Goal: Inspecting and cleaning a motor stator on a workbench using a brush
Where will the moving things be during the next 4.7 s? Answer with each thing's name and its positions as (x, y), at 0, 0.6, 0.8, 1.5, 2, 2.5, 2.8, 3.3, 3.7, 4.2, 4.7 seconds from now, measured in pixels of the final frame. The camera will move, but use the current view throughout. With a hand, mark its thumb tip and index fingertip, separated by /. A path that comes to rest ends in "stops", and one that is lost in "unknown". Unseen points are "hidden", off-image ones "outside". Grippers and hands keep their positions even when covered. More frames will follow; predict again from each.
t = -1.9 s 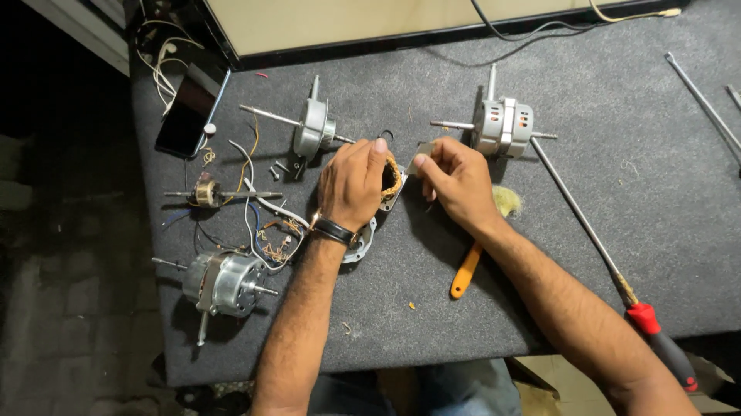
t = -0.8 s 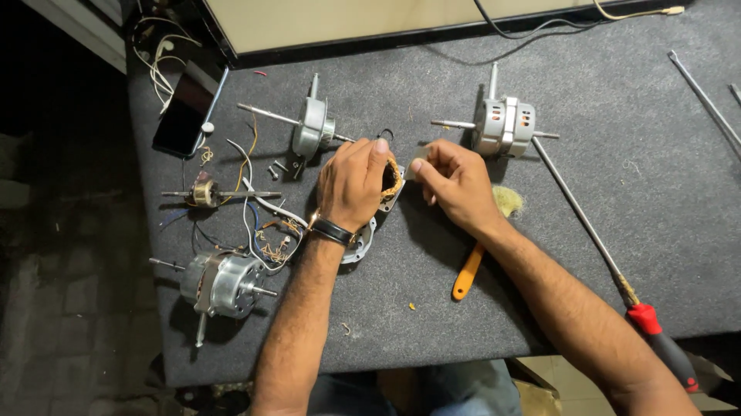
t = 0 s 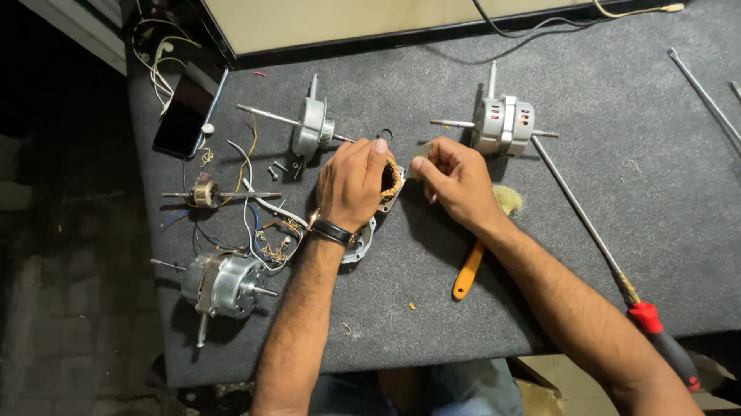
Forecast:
left hand: (381, 140)/(388, 164) (381, 140)/(387, 165) (381, 141)/(387, 165) (382, 142)/(385, 164) (382, 142)/(386, 163) (382, 143)/(385, 165) (382, 143)/(386, 165) (382, 142)/(387, 164) (383, 144)/(387, 165) (386, 150)/(398, 154) (389, 154)/(398, 157)

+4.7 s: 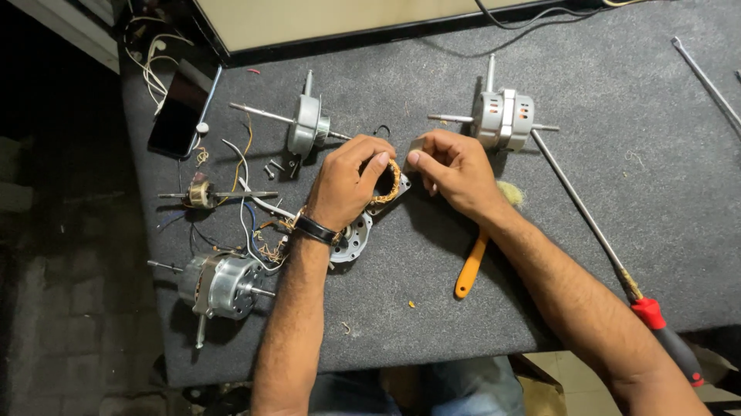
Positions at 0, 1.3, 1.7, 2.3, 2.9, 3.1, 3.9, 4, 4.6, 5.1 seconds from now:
small flat gray scraper piece: (416, 147) (418, 151) (414, 156) (421, 156) stops
right hand: (412, 158)/(417, 166) (410, 165)/(420, 173) (408, 167)/(419, 175) (417, 167)/(425, 173) stops

